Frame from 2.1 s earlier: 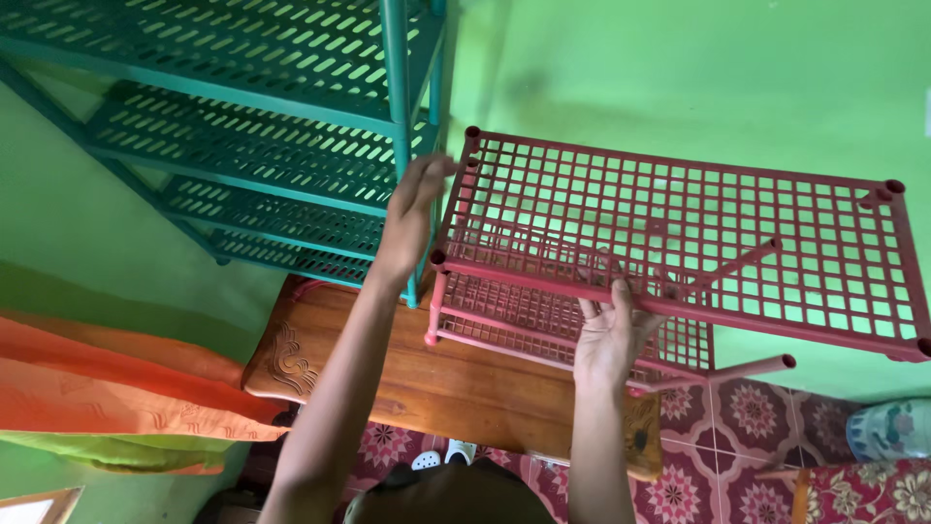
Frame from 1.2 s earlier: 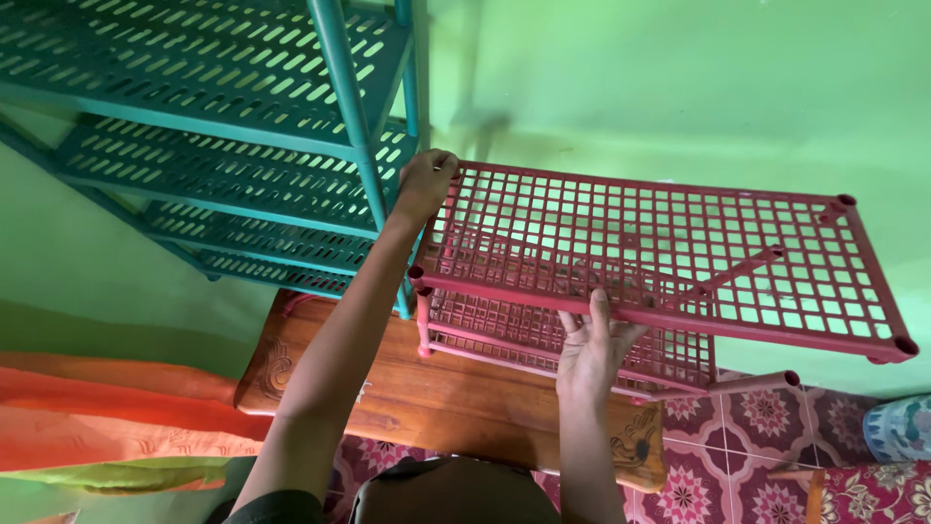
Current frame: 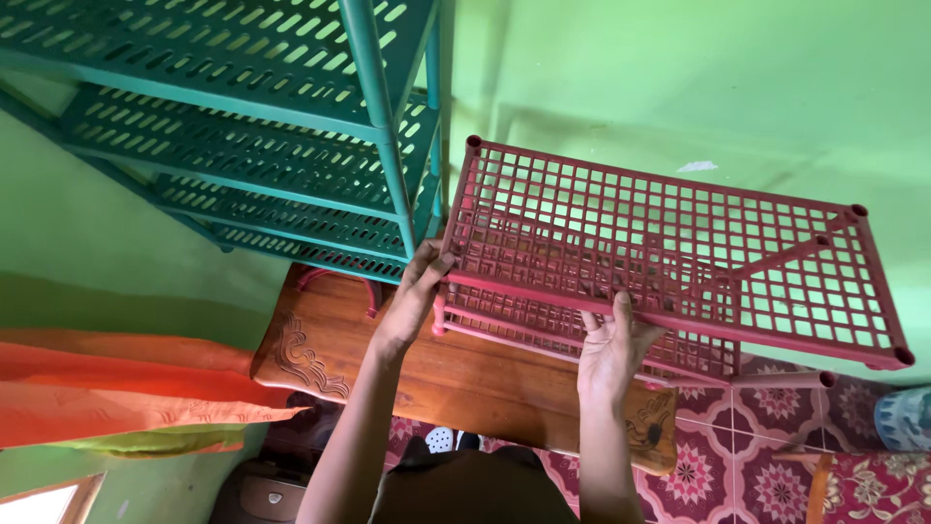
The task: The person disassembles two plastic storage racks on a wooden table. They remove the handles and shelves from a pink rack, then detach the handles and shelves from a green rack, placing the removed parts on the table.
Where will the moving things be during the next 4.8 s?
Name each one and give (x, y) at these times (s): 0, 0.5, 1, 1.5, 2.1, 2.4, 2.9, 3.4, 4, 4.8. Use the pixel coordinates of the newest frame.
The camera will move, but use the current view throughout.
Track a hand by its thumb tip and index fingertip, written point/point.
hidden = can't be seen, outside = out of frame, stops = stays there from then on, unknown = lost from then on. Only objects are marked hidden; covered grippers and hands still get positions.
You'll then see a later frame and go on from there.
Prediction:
pink plastic grid shelf: (662, 243) (649, 249) (660, 267) (660, 267) (660, 267) (660, 267) (660, 267) (660, 267) (667, 300) (680, 307)
left hand: (447, 254)/(458, 253) (447, 251)/(458, 262) (431, 285)/(427, 289) (597, 364)/(580, 382) (748, 367)/(723, 339) (782, 364)/(761, 337) (772, 369)/(760, 353) (757, 380)/(735, 348) (742, 397)/(750, 386) (746, 397)/(753, 389)
right hand: (623, 307)/(678, 305) (614, 300)/(653, 310) (632, 316)/(628, 304) (712, 406)/(707, 405) (821, 429)/(807, 427) (814, 398)/(802, 396) (784, 283)/(797, 261) (747, 260)/(759, 228) (748, 258)/(762, 236) (807, 231)/(751, 233)

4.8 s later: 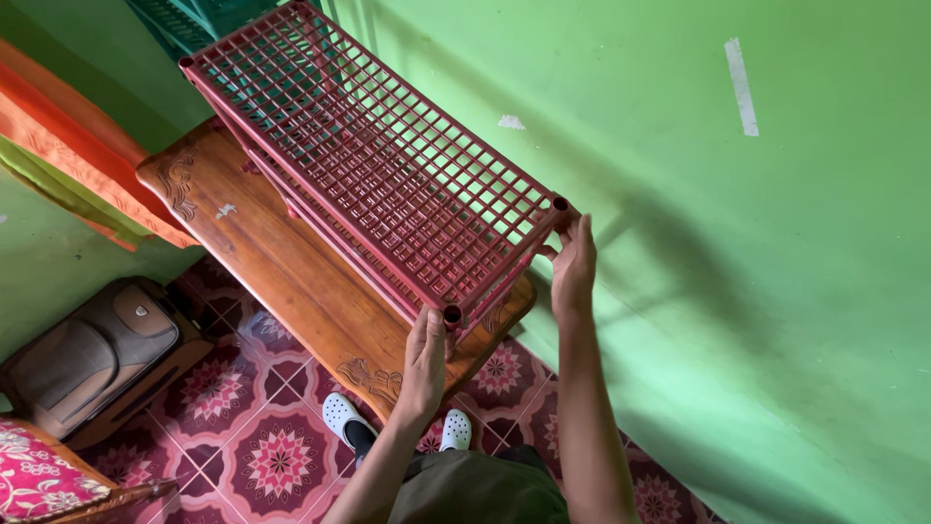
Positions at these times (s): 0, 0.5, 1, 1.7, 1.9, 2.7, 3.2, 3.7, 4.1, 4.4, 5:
pink plastic grid shelf: (375, 154) (378, 160) (379, 164) (379, 166) (381, 169) (371, 166) (367, 160) (378, 169) (390, 128) stops
left hand: (431, 314)/(458, 328) (436, 318)/(463, 328) (438, 318)/(467, 304) (465, 328)/(484, 341) (468, 331)/(485, 352) (525, 280)/(528, 221) (510, 290)/(534, 240) (535, 280)/(532, 248) (429, 280)/(426, 262) (377, 299)/(381, 278) (288, 275)/(286, 293)
right hand: (588, 219)/(552, 205) (562, 209)/(548, 198) (573, 213)/(564, 207) (486, 310)/(499, 269) (485, 312)/(493, 277) (576, 220)/(555, 212) (560, 223)/(546, 229) (572, 226)/(548, 228) (539, 292)/(534, 278) (473, 309)/(466, 316) (405, 312)/(420, 320)

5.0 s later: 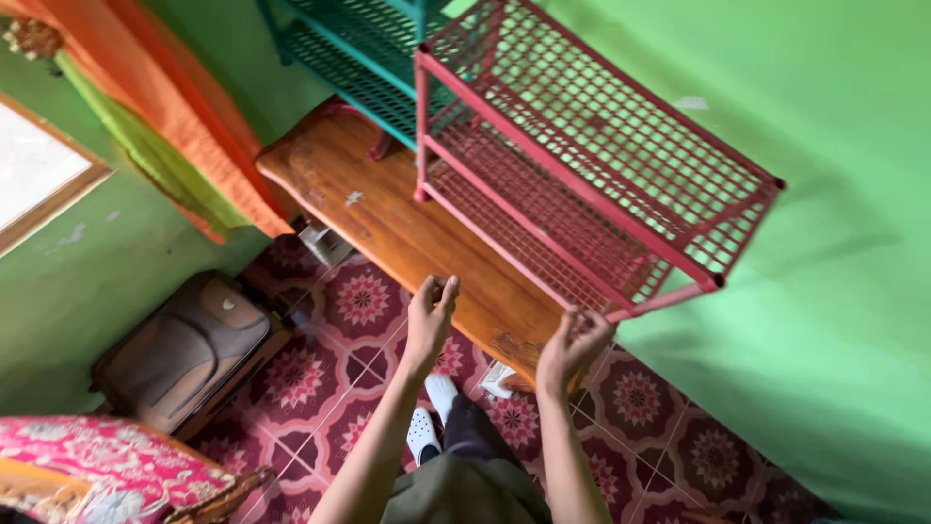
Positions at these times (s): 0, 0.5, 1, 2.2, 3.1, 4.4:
curved pink handle: (364, 121) (364, 121) (364, 121) (389, 128) (407, 93) outside
left hand: (454, 277)/(451, 295) (404, 238)/(399, 242) (387, 176)/(383, 173) (391, 175)/(392, 178) (370, 198)/(378, 185) (449, 37)/(452, 24)
right hand: (577, 303)/(588, 308) (453, 239)/(458, 242) (421, 187)/(419, 191) (402, 165)/(403, 178) (396, 130)/(406, 123) outside

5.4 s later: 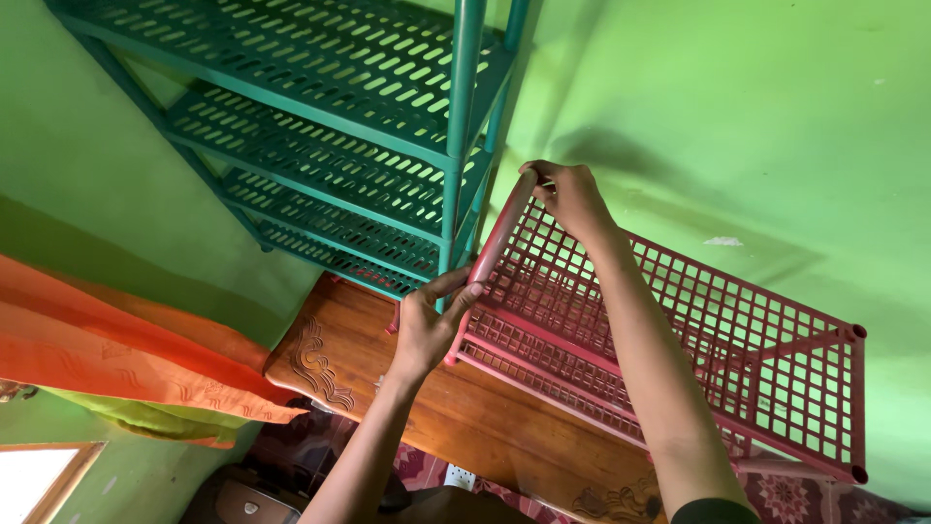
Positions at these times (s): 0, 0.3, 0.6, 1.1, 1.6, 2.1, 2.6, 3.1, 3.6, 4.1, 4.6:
curved pink handle: (503, 226) (505, 226) (510, 225) (516, 232) (537, 202) (524, 194) (515, 227) stops
curved pink handle: (381, 291) (381, 291) (381, 291) (381, 291) (381, 291) (381, 291) (381, 291) (381, 291) (381, 291) (383, 279) (396, 319)
left hand: (480, 289)/(471, 271) (480, 292)/(475, 270) (487, 291)/(483, 271) (493, 296)/(485, 285) (529, 214)/(524, 249) (522, 226)/(523, 270) (483, 257)/(482, 249) (386, 316)/(381, 324) (374, 329)/(375, 321) (378, 327)/(374, 320) (355, 316)/(358, 313)
right hand: (532, 186)/(521, 167) (534, 188)/(523, 170) (535, 192)/(521, 172) (542, 201)/(528, 179) (547, 187)/(540, 163) (540, 188)/(535, 164) (576, 214)/(578, 209) (424, 332)/(430, 350) (406, 310)/(426, 309) (415, 327)/(421, 333) (427, 386)/(434, 389)

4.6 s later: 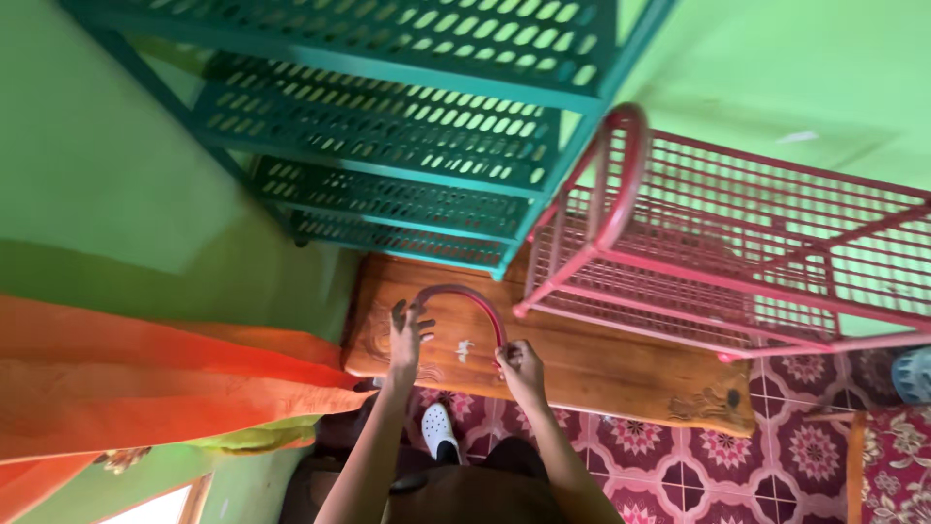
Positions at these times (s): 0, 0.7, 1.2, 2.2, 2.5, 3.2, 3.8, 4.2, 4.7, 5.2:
curved pink handle: (468, 293) (626, 406) outside outside outside outside outside outside outside outside
left hand: (413, 301)/(409, 297) (553, 362)/(552, 380) (794, 417)/(771, 378) outside outside outside outside outside outside outside
right hand: (497, 348)/(503, 350) (641, 431)/(630, 423) (882, 510)/(849, 477) outside outside (926, 193)/(921, 172) (929, 195)/(921, 174) outside/(930, 177) outside/(922, 177) (879, 232)/(878, 198)

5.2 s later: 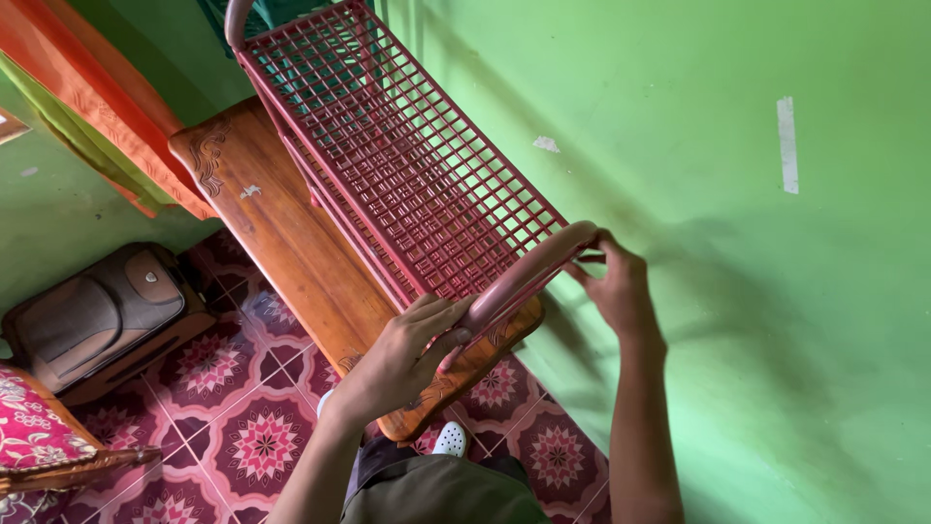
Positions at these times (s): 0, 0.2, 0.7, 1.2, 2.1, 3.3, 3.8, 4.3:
curved pink handle: (531, 269) (533, 270) (527, 260) (531, 241) (530, 233) (545, 220) stops
left hand: (465, 336)/(475, 297) (464, 340)/(475, 300) (484, 309)/(484, 269) (514, 262)/(507, 284) (509, 255)/(509, 271) (304, 256)/(314, 256) (303, 172)/(312, 175) (333, 140)/(346, 145)
right hand: (556, 263)/(572, 229) (559, 253)/(587, 220) (556, 264)/(577, 208) (564, 179)/(560, 236) (563, 177)/(557, 226) (470, 320)/(495, 316) (485, 330)/(485, 328) (481, 333)/(467, 329)

